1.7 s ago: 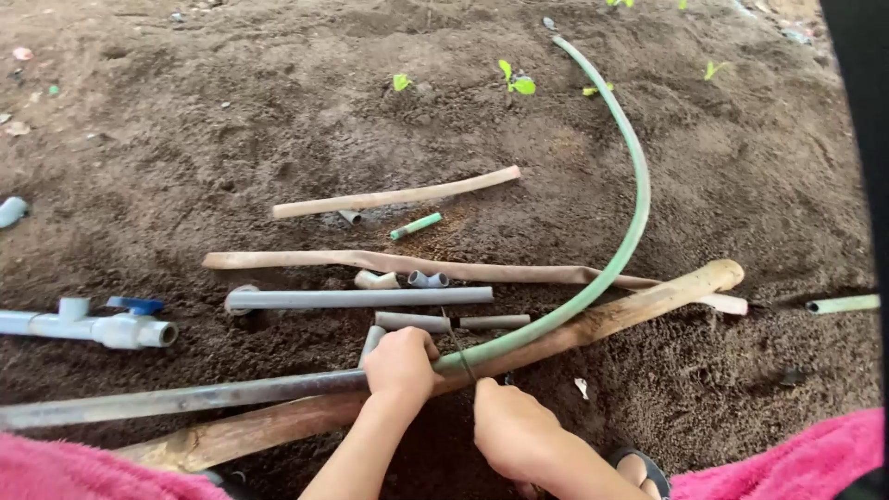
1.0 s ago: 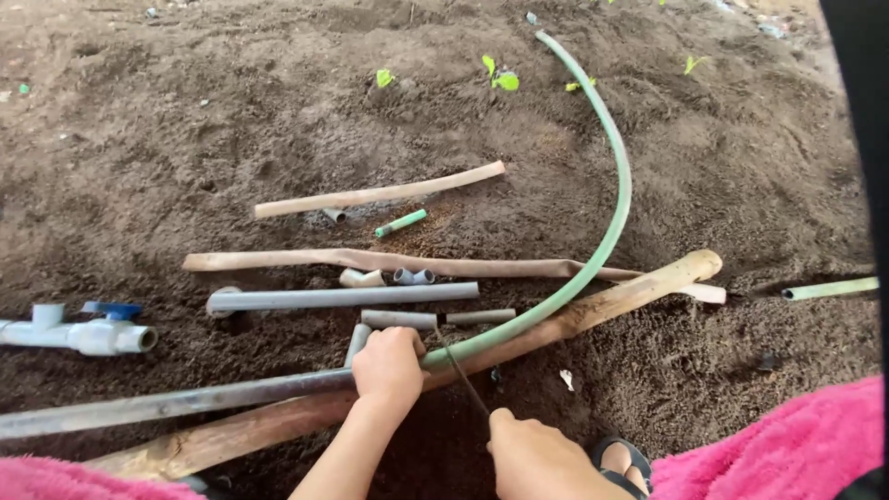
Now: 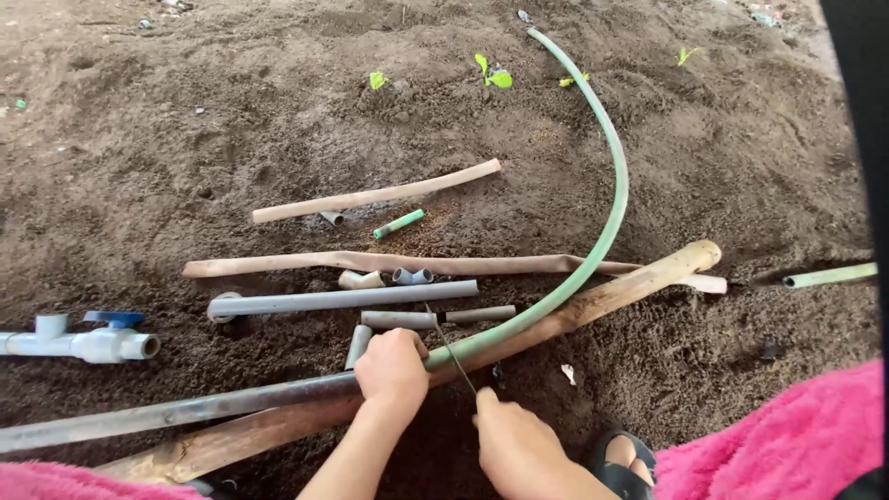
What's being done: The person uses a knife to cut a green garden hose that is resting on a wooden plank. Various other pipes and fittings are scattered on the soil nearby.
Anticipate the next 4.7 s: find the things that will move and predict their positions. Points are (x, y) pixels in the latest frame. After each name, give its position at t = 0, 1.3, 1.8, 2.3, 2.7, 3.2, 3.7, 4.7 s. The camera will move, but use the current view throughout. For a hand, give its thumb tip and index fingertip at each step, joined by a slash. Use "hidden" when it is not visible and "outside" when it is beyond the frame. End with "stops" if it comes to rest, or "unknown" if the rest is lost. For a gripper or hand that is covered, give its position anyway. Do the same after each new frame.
thin serrated knife blade: (450, 350) (461, 371) (461, 376) (460, 374) (454, 356) (453, 352) (459, 362) (453, 365)
right hand: (480, 424)/(490, 427) (489, 452)/(502, 461) (492, 464)/(508, 466) (491, 465)/(506, 463) (481, 431)/(494, 438) (478, 426)/(492, 432) (492, 430)/(502, 439) (482, 452)/(495, 453)

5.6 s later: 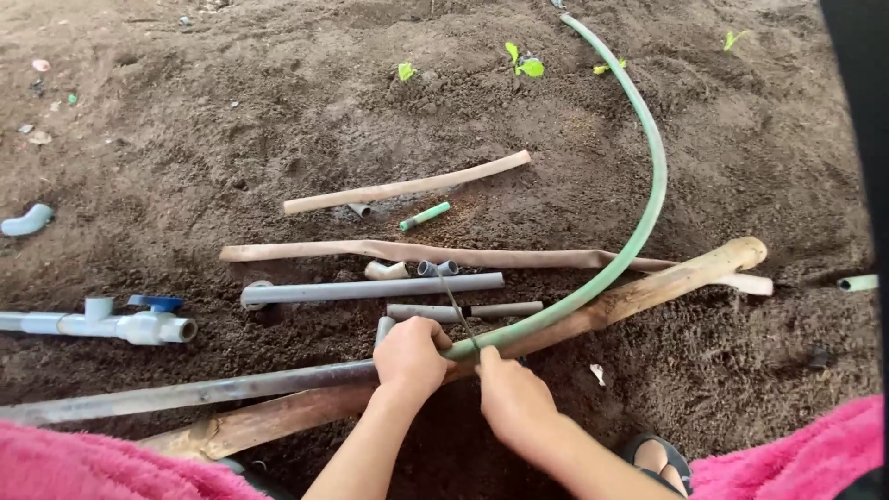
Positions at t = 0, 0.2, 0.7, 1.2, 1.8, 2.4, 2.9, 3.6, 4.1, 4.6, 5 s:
thin serrated knife blade: (458, 312) (476, 350) (471, 335) (479, 351) (469, 330) (470, 338) (478, 357) (478, 345) stops
right hand: (490, 384)/(491, 377) (505, 435)/(522, 443) (492, 413)/(509, 396) (498, 423)/(514, 415) (490, 409)/(501, 412) (497, 409)/(507, 416) (507, 439)/(506, 439) (504, 405)/(512, 416) (509, 412)/(509, 420) (516, 427)/(513, 439) (512, 422)/(514, 444)

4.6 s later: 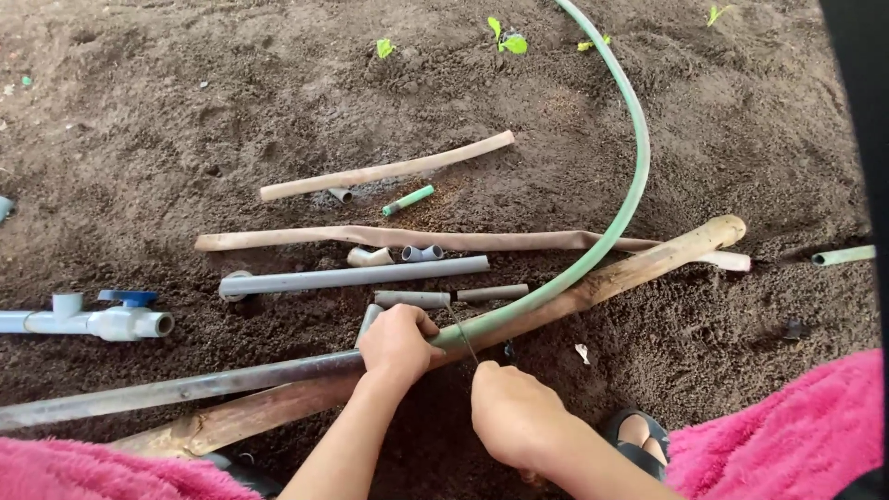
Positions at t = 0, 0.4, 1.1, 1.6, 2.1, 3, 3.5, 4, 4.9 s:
long green garden hose: (467, 329) (469, 330) (466, 327) (465, 329) (470, 332) (464, 324) (470, 330) (470, 316) (477, 294)
thin serrated knife blade: (463, 333) (463, 332) (464, 334) (451, 316) (451, 313) (453, 323) (457, 320) (472, 331) (458, 273)
left hand: (435, 358)/(431, 343) (436, 359)/(430, 343) (435, 353)/(427, 338) (433, 356)/(428, 344) (434, 357)/(432, 346) (428, 348)/(426, 337) (438, 356)/(432, 344) (432, 339)/(426, 324) (439, 280)/(423, 323)
right hand: (503, 411)/(501, 424) (500, 406)/(502, 428) (500, 408)/(499, 414) (487, 385)/(489, 387) (488, 375)/(490, 381) (482, 402)/(491, 401) (490, 399)/(499, 393) (505, 403)/(514, 417) (488, 352)/(493, 356)

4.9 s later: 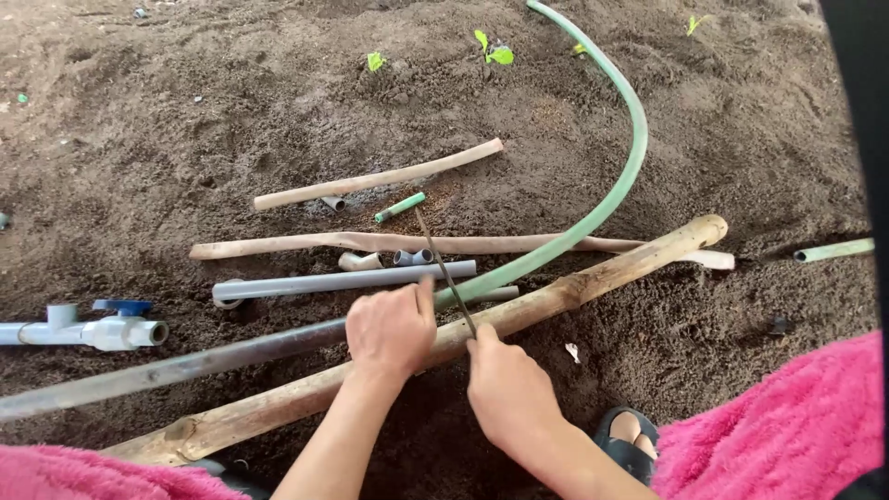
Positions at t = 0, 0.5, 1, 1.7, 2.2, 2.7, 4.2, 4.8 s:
long green garden hose: (464, 292) (460, 301) (457, 303) (433, 295) (448, 300) (457, 305) stops
thin serrated knife blade: (444, 271) (439, 284) (433, 274) (435, 323) (437, 298) (434, 278) (441, 277) (468, 270)
left hand: (426, 279)/(411, 322) (412, 292)/(399, 327) (411, 290)/(400, 326) (382, 283)/(371, 316) (398, 285)/(389, 325) (408, 290)/(402, 325) (412, 285)/(403, 319) (411, 280)/(404, 319)
right hand: (475, 349)/(480, 352) (468, 347)/(469, 353) (461, 342)/(470, 357) (466, 406)/(477, 401) (461, 374)/(471, 375) (460, 339)/(466, 351) (470, 353)/(460, 377) (464, 302)/(467, 343)

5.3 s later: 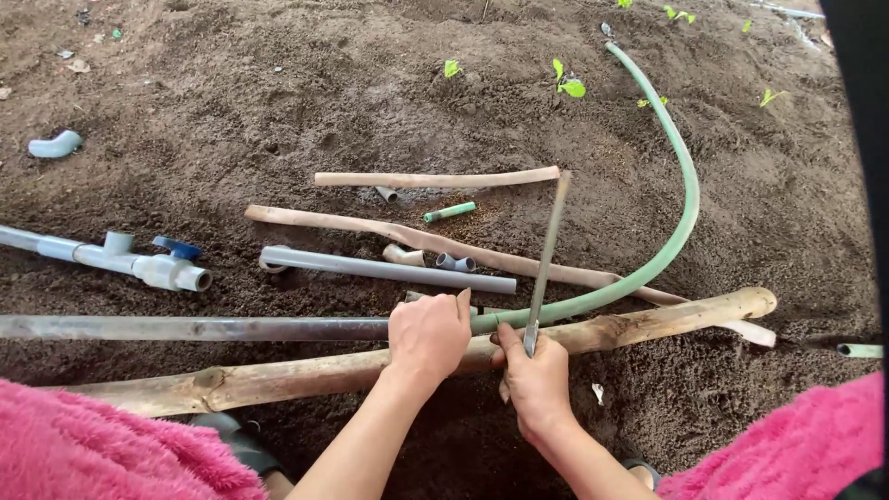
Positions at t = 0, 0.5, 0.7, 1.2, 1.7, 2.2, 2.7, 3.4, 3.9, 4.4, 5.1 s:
long green garden hose: (495, 322) (496, 332) (497, 344) (499, 334) (477, 332) (485, 337) (509, 330) (505, 325) (506, 330) stops
thin serrated knife blade: (547, 257) (542, 264) (576, 290) (573, 296) (556, 288) (519, 307) (485, 325) (489, 329) (491, 332) (514, 331) (510, 325)
left hand: (462, 296)/(445, 329) (482, 324)/(474, 326) (499, 356)/(465, 357) (494, 342)/(486, 329) (422, 296)/(440, 272) (441, 361)/(420, 348) (464, 358)/(450, 347) (463, 344)/(451, 334) (433, 358)/(434, 319) stops
right hand: (506, 329)/(498, 343) (527, 333)/(511, 351) (530, 332)/(526, 353) (531, 331)/(527, 347) (518, 335)/(517, 359) (540, 340)/(545, 346) (534, 423)/(537, 412) (531, 390)/(540, 391) (517, 396)/(504, 421) (528, 395)/(512, 413) (527, 400)/(516, 415)

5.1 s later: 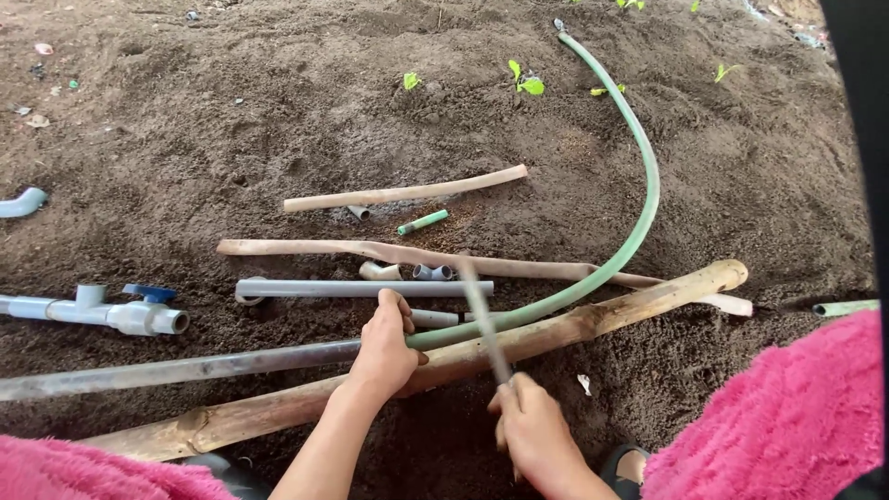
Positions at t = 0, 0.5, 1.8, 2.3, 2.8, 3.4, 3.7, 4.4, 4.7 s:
long green garden hose: (483, 328) (482, 325) (489, 336) (486, 337) (485, 345) stops
thin serrated knife blade: (485, 319) (483, 340) (489, 341) (489, 348) (478, 341) (473, 330) (473, 335) (482, 345) (484, 349)
left hand: (417, 363)/(405, 319) (415, 357)/(400, 315) (449, 362)/(448, 344) (449, 363)/(448, 346) (443, 371)/(444, 355) (444, 371)/(447, 356) (439, 365)/(444, 354) (445, 369)/(448, 354) (447, 374)/(449, 357)
right hand: (507, 390)/(499, 405) (513, 414)/(520, 387) (551, 435)/(527, 369) (549, 449)/(522, 378) (529, 450)/(506, 378) (521, 423)/(502, 358) (524, 432)/(503, 366) (512, 420)/(527, 359) (515, 425)/(526, 430)

